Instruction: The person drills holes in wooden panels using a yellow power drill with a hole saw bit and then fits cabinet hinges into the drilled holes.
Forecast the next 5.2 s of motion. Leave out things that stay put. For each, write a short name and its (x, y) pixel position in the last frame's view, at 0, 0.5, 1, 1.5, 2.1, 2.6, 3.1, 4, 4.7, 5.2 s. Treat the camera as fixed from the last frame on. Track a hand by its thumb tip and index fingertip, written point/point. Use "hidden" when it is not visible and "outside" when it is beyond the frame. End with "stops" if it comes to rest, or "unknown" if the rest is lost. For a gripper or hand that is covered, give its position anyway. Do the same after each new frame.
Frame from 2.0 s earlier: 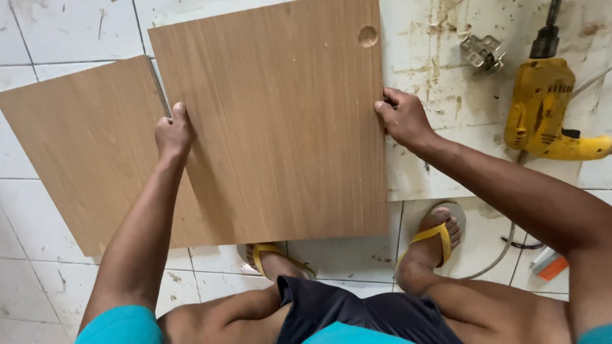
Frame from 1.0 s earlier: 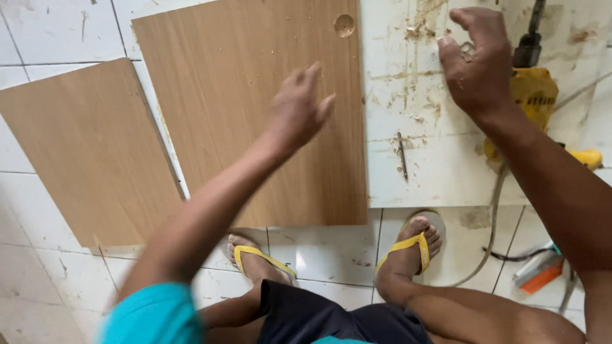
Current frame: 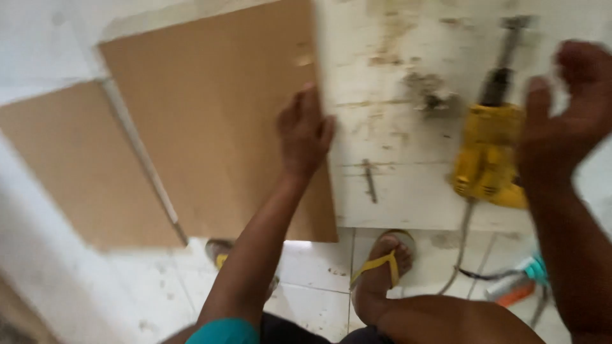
yellow power drill: (490, 151) (480, 148) (460, 249) (421, 270) (429, 272) (427, 274) (409, 279) (465, 213) (469, 195) (456, 217)
left hand: (332, 118)/(310, 88) (330, 121)/(309, 93) (397, 284)/(386, 257) (311, 328)/(345, 324) (345, 257)/(351, 260) (356, 237)/(374, 228) (332, 259)/(354, 248) (324, 171)/(316, 152) (326, 91)/(311, 73) (331, 185)/(321, 164)
right hand: (546, 83)/(564, 59) (449, 157)/(515, 124) (423, 259)/(488, 248) (393, 286)/(432, 277) (400, 288)/(443, 269) (404, 295)/(442, 255) (390, 305)/(420, 250) (443, 209)/(491, 201) (445, 188)/(501, 181) (414, 124)/(436, 87)

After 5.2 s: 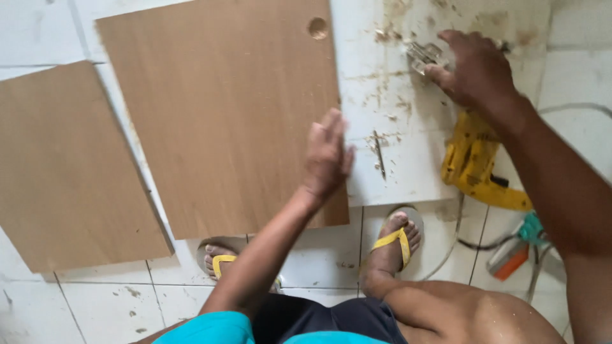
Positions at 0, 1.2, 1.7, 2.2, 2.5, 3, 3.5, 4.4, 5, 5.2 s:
yellow power drill: (472, 151) (472, 151) (472, 151) (472, 151) (472, 151) (472, 151) (472, 151) (472, 151) (475, 139) (473, 135)
metal cabinet hinge: (424, 57) (312, 27) (322, 28) (317, 29) (315, 27) (313, 21) (392, 81) (394, 99) stops
left hand: (349, 143)/(341, 117) (307, 40)/(306, 9) (319, 29)/(313, 24) (320, 35)/(317, 26) (318, 32)/(314, 22) (324, 33)/(320, 19) (354, 83)/(344, 62) (331, 82)/(321, 53) (339, 129)/(319, 78) (323, 119)/(318, 80)
right hand: (426, 71)/(441, 39) (323, 28)/(309, 40) (411, 11)/(418, 24) (412, 17)/(420, 16) (390, 25)/(395, 37) (359, 46)/(360, 7) (381, 87)/(391, 78) (457, 129)/(508, 95) (454, 133)/(493, 103) (456, 132)/(495, 104)

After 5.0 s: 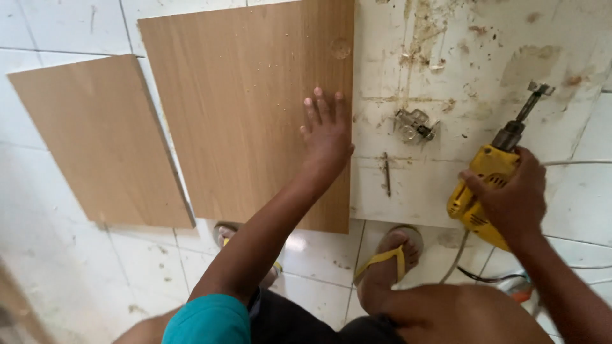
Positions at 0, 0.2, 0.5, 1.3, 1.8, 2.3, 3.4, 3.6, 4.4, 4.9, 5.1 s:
yellow power drill: (488, 183) (487, 179) (486, 180) (443, 236) (377, 68) (360, 58) (330, 64) (338, 38) (319, 31) (352, 48) (324, 58)
left hand: (351, 145)/(337, 94) (337, 133)/(337, 94) (341, 147)/(339, 94) (418, 90)/(433, 125) (341, 22)/(359, 36) (336, 23)/(349, 33) (297, 31)/(326, 28) (305, 15)/(324, 16) (292, 15)/(309, 10) (331, 27)/(351, 32) (305, 31)/(328, 31)
right hand: (467, 173)/(519, 149) (469, 173)/(521, 150) (467, 173)/(522, 149) (440, 217)/(461, 144) (362, 125)/(407, 47) (337, 107)/(367, 23) (326, 120)/(355, 36) (337, 91)/outside (320, 81)/outside (335, 96)/(356, 15) (309, 103)/(328, 20)

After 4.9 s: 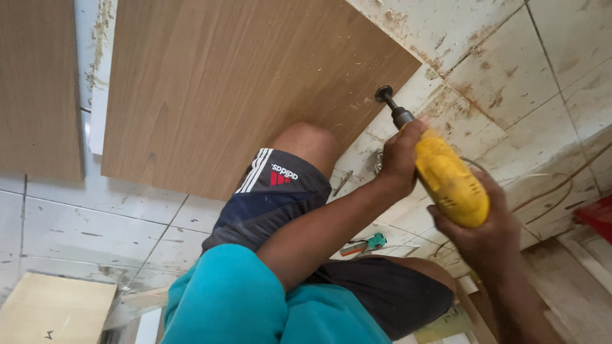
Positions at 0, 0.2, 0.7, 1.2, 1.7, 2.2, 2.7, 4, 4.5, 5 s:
yellow power drill: (447, 175) (431, 176) (459, 172) (436, 170) (465, 170) (434, 191) (468, 254) (477, 303) (433, 286) (433, 306)
left hand: (425, 124)/(430, 132) (410, 117)/(422, 126) (433, 116)/(438, 128) (410, 106)/(433, 125) (432, 110)/(441, 124) (412, 112)/(427, 131) (450, 150)/(455, 164) (324, 127)/(317, 80) (309, 125)/(315, 71) (285, 104)/(275, 57)
right hand: (434, 215)/(474, 173) (419, 215)/(462, 168) (448, 206)/(484, 171) (433, 210)/(476, 156) (454, 205)/(491, 159) (419, 214)/(464, 170) (441, 280)/(503, 249) (414, 223)/(437, 218) (390, 220)/(413, 214) (387, 162)/(389, 175)

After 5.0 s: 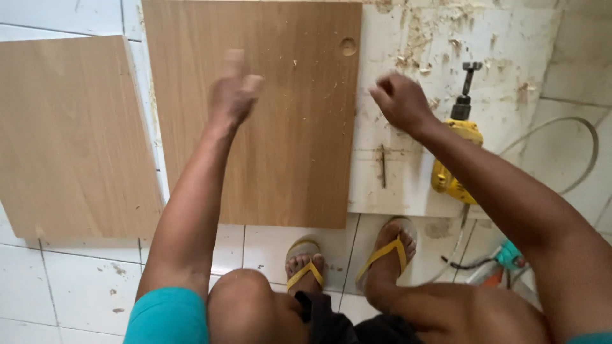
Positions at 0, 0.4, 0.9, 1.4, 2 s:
left hand: (251, 82)/(231, 54) (171, 118)/(166, 113) (148, 110)/(143, 118) (144, 109)/(143, 117) (152, 108)/(152, 111)
right hand: (376, 89)/(387, 101) (353, 43)/(363, 43) (348, 35)/(354, 17) (361, 39)/(360, 25) (360, 43)/(362, 30)

